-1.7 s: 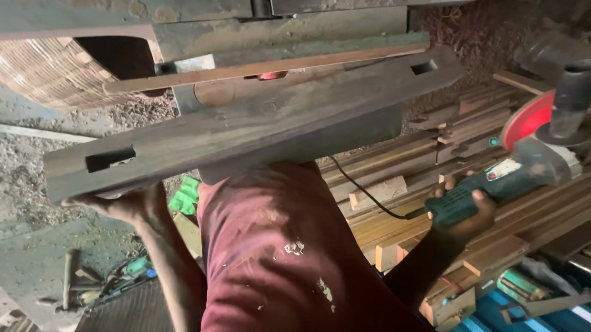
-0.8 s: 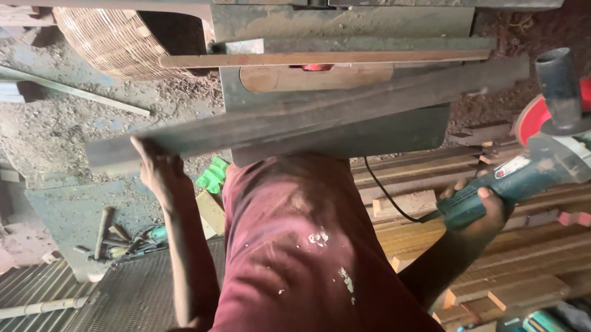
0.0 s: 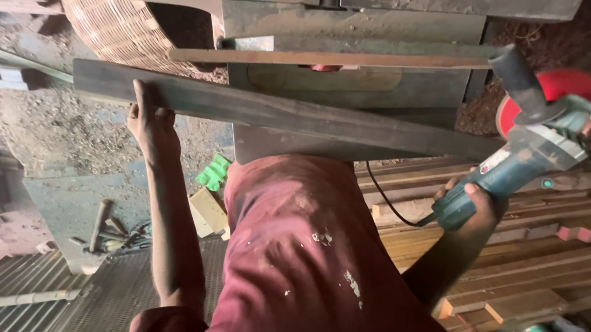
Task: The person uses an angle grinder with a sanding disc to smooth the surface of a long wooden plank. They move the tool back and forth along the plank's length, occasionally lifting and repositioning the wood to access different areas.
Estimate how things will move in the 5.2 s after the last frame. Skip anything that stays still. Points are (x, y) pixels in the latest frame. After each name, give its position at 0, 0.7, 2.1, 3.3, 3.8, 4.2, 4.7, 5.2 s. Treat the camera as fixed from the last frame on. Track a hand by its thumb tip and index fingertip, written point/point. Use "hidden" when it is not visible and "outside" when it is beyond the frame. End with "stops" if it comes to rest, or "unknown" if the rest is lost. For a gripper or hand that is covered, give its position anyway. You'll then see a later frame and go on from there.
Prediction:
long dark wooden plank with mortise slots: (291, 114) (301, 98) (283, 126) (282, 127) (287, 136) (307, 131) (309, 96) (303, 82)
teal angle grinder with red sanding disc: (522, 159) (525, 158) (485, 132) (502, 148) (489, 152) (502, 138) (523, 87) (520, 82)
left hand: (132, 87)/(148, 91) (135, 91)/(147, 90) (45, 98)/(73, 94) (33, 98)/(68, 95) (71, 132)/(92, 110) (105, 116)/(114, 103) (97, 76)/(108, 66) (101, 70)/(109, 59)
right hand: (473, 187)/(482, 168) (481, 182)/(492, 173) (445, 164)/(462, 147) (465, 173)/(470, 158) (466, 162)/(462, 150) (476, 148)/(474, 136) (496, 101)/(490, 88) (492, 97)/(494, 83)

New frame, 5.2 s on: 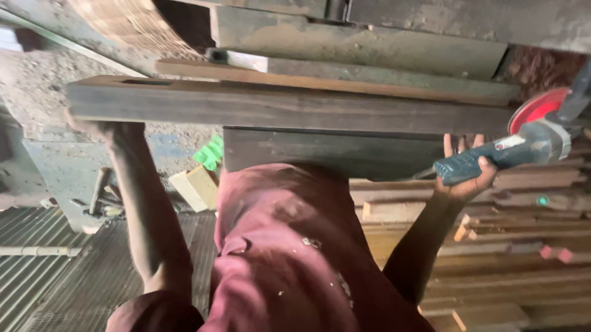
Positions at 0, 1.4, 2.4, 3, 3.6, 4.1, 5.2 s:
long dark wooden plank with mortise slots: (294, 107) (294, 87) stops
teal angle grinder with red sanding disc: (517, 149) (199, 189) (137, 162) (199, 180) (246, 185) (358, 191) (334, 206)
left hand: (67, 94)/(79, 78) (163, 218)/(160, 221) (107, 196)/(104, 203) (161, 206)/(156, 211) (197, 205)/(194, 206) (300, 197)/(296, 202) (277, 226)/(277, 232)
right hand: (484, 162)/(492, 140) (273, 247)/(217, 184) (178, 207)/(145, 155) (238, 226)/(221, 172) (281, 233)/(270, 181) (393, 246)/(388, 191) (386, 254)/(363, 210)

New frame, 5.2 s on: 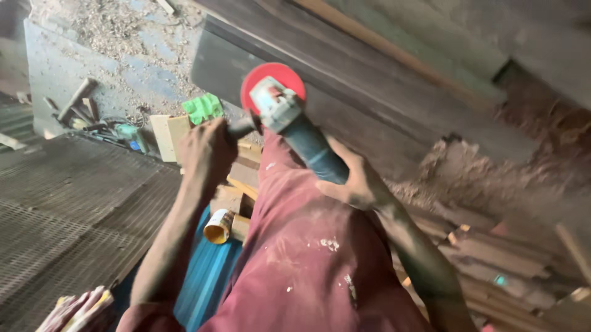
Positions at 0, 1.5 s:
teal angle grinder with red sanding disc: (291, 124) (255, 88)
left hand: (227, 129)/(224, 135) (195, 92)/(189, 97)
right hand: (320, 184)/(316, 133) (271, 150)/(278, 95)

